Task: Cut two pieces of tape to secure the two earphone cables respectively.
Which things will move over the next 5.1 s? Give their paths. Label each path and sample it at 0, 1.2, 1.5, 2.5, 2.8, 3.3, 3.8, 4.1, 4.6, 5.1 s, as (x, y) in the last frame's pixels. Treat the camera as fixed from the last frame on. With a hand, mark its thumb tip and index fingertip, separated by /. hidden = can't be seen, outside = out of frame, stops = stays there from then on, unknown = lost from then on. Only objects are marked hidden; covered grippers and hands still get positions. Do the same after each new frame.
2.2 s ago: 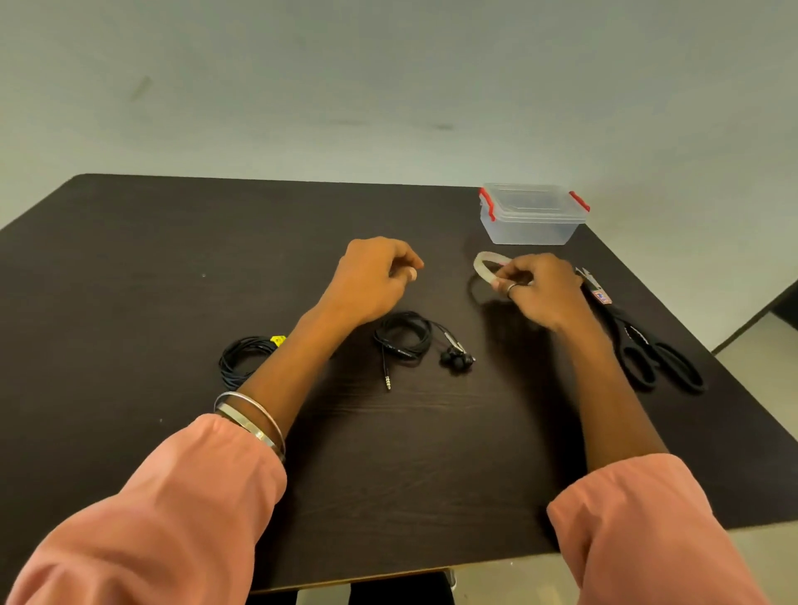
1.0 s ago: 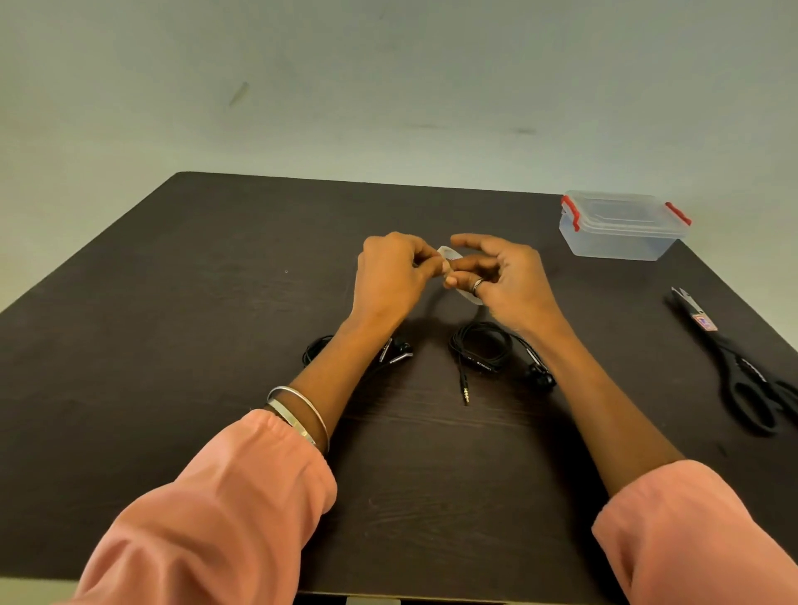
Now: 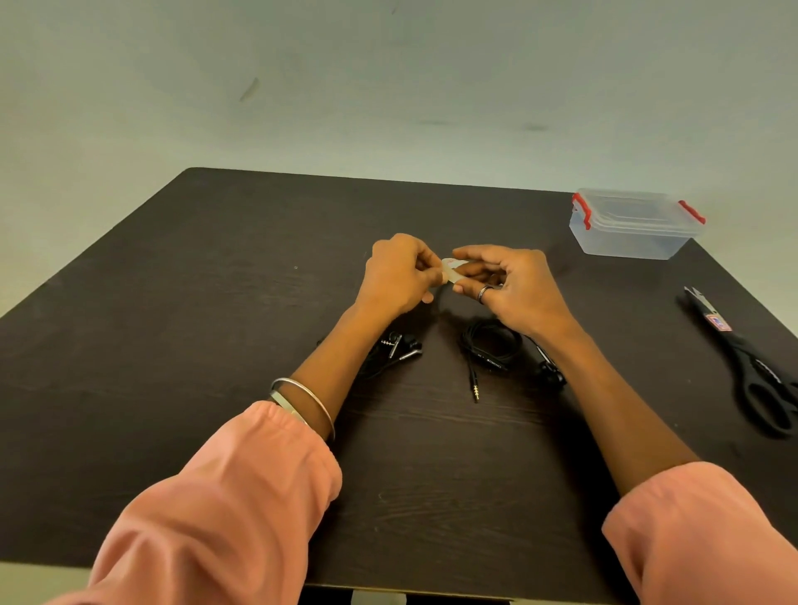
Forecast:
clear tape roll: (456, 271) (455, 274) (457, 272) (488, 281) (500, 286) (504, 288) (492, 285) stops
black-handled scissors: (741, 357) (741, 357) (741, 357) (741, 357) (741, 357) (741, 357) (741, 357) (741, 357) (703, 342) (642, 325)
left hand: (440, 273)/(440, 268) (439, 275)/(437, 263) (437, 274)/(437, 274) (402, 281)/(402, 279) (399, 282)/(401, 280) (400, 290)/(398, 285) (412, 291)/(407, 288) (417, 298)/(414, 295) (416, 299)/(413, 293) (415, 294)/(410, 290)
right hand: (456, 288)/(455, 250) (455, 291)/(450, 258) (454, 289)/(456, 252) (515, 306)/(497, 293) (536, 309)/(516, 302) (551, 306)/(515, 297) (649, 312)/(624, 298) (718, 394)/(768, 378) (652, 381)/(711, 365) (663, 350)/(696, 318)

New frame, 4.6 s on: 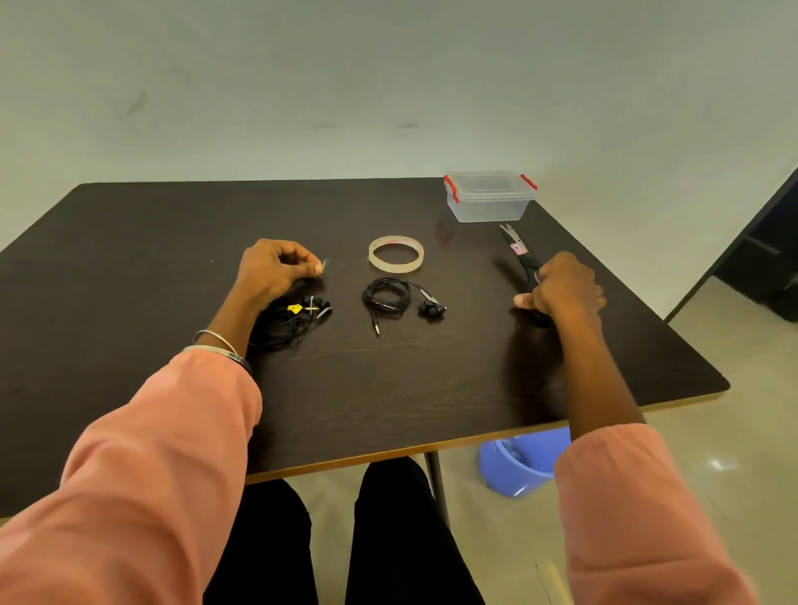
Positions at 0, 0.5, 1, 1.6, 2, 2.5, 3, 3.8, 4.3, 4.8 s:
black-handled scissors: (532, 268) (494, 264) (390, 232) (371, 234) (365, 235) (358, 237) (351, 238) (370, 228) (465, 239) (463, 261)
piece of clear tape: hidden hidden hidden hidden hidden hidden (306, 246) (291, 247) (307, 235) (324, 243)
left hand: (323, 268)/(320, 264) (321, 264)/(317, 262) (304, 250)/(301, 252) (299, 240)/(296, 240) (300, 239)/(296, 237) (300, 237)/(296, 237) (298, 238)/(294, 239) (287, 246)/(287, 248) (305, 235)/(309, 238) (320, 244)/(325, 246)
right hand: (505, 302)/(541, 284) (507, 277)/(525, 252) (404, 271)/(411, 214) (402, 242)/(384, 185) (398, 237)/(380, 195) (392, 241)/(375, 205) (383, 228)/(367, 204) (350, 247)/(378, 227) (458, 258)/(480, 247) (457, 279)/(482, 285)

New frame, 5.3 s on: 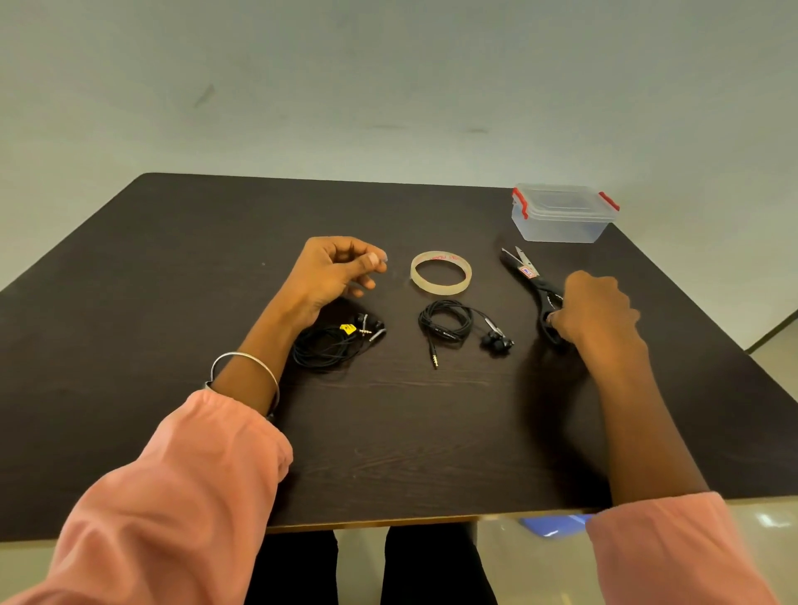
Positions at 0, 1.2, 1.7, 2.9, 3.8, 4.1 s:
black earphones with yellow tag: (334, 343) (334, 343) (331, 341) (339, 289) (356, 251) (349, 267)
piece of clear tape: (382, 257) (377, 248) (381, 248) (374, 237) (391, 208) (364, 214)
left hand: (377, 257)/(381, 259) (346, 267)/(350, 252) (316, 331)/(316, 314) (349, 262)/(328, 239) (339, 229)/(346, 222) (342, 240)/(349, 237)
right hand: (552, 316)/(573, 301) (376, 234)/(396, 230) (378, 236)/(397, 230) (375, 228)/(396, 217) (396, 205)/(402, 207) (366, 206)/(387, 197)

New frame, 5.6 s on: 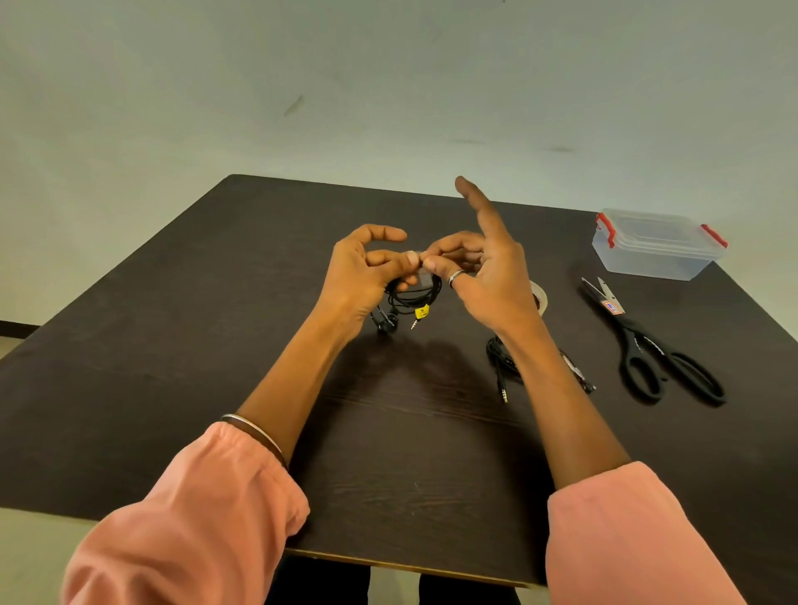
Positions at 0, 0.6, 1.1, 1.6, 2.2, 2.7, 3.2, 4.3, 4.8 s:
black earphones with yellow tag: (413, 289) (415, 289) (416, 295) (423, 297) (432, 288) (428, 287) (425, 286) (410, 283) (420, 294)
left hand: (413, 256)/(402, 240) (414, 255)/(399, 237) (416, 261)/(405, 246) (420, 267)/(422, 254) (424, 262)/(427, 261) (426, 264)/(429, 255) (421, 268)/(428, 257) (406, 254)/(408, 258) (418, 260)/(422, 259)
right hand: (428, 261)/(462, 183) (429, 265)/(457, 177) (437, 277)/(426, 265) (430, 280)/(428, 265) (438, 271)/(448, 234) (432, 274)/(451, 214) (446, 260)/(447, 226) (440, 264)/(444, 203) (431, 274)/(430, 262)

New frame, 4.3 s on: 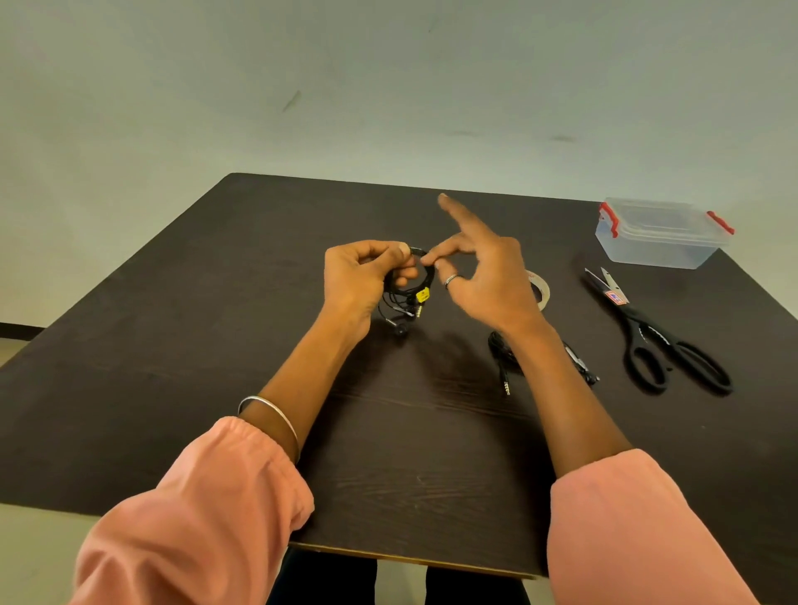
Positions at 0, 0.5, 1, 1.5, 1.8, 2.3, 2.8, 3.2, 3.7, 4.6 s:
black earphones with yellow tag: (409, 277) (418, 288) (415, 286) (417, 284) (413, 283) (403, 312) (381, 319) (378, 323) (386, 316) (386, 316)
piece of clear tape: (418, 252) (428, 257) (425, 258) (424, 256) (418, 253) (410, 285) (402, 293) (397, 302) (402, 305) hidden
left hand: (405, 248)/(406, 252) (417, 254)/(421, 253) (412, 254)/(418, 256) (410, 254)/(415, 255) (408, 252)/(412, 254) (405, 290)/(408, 276) (395, 289)/(402, 279) (384, 292)/(385, 288) (416, 236)/(415, 245) (468, 288)/(462, 293)
right hand: (439, 257)/(441, 195) (431, 267)/(429, 256) (431, 266)/(453, 214) (434, 263)/(455, 226) (428, 256)/(434, 232) (416, 289)/(414, 279) (403, 294)/(409, 295) (409, 302)/(409, 302) (510, 255)/(500, 252) (499, 311)/(506, 307)

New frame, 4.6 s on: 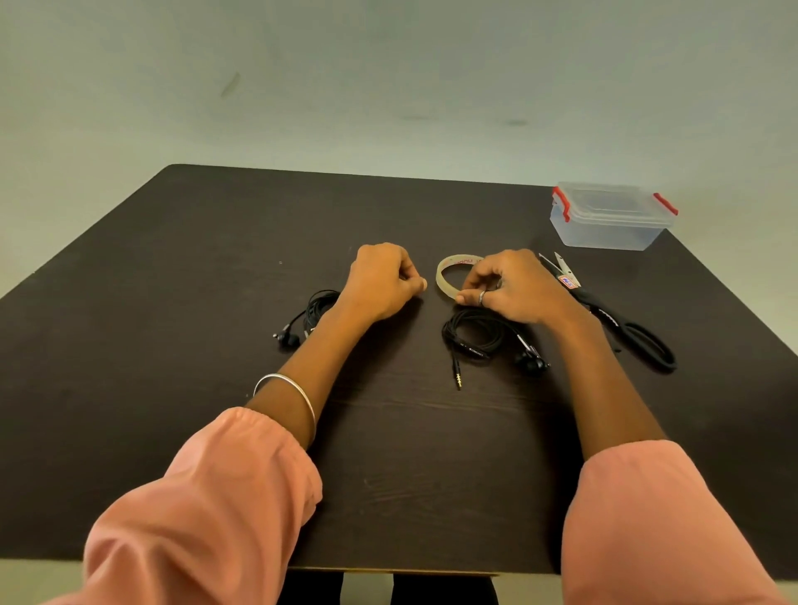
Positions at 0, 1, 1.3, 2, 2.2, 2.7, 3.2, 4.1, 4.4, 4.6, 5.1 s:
clear tape roll: (464, 278) (469, 274) (472, 272) stops
black-handled scissors: (601, 314) (601, 314) (601, 314) (601, 314) (601, 314) (591, 309) (586, 275) (482, 270) (478, 269) (474, 268) (489, 278)
piece of clear tape: hidden hidden hidden hidden hidden hidden hidden hidden hidden (415, 267) (400, 261)
left hand: (421, 279)/(415, 284) (413, 276)/(405, 270) (406, 281)/(411, 280) (416, 285)/(413, 284) (412, 283)/(408, 284) (413, 282)/(407, 283) (406, 271)/(403, 269) (405, 256)/(398, 257) (407, 257)/(401, 256) (409, 260)/(403, 258) (383, 252)/(379, 261)
right hand: (453, 301)/(461, 296) (455, 291)/(457, 282) (459, 289)/(461, 284) (461, 282)/(464, 280) (462, 286)/(465, 279) (590, 343)/(617, 326) (590, 291)/(613, 252) (513, 309)/(515, 240) (510, 297)/(514, 242) (515, 286)/(512, 248) (506, 324)/(519, 246)

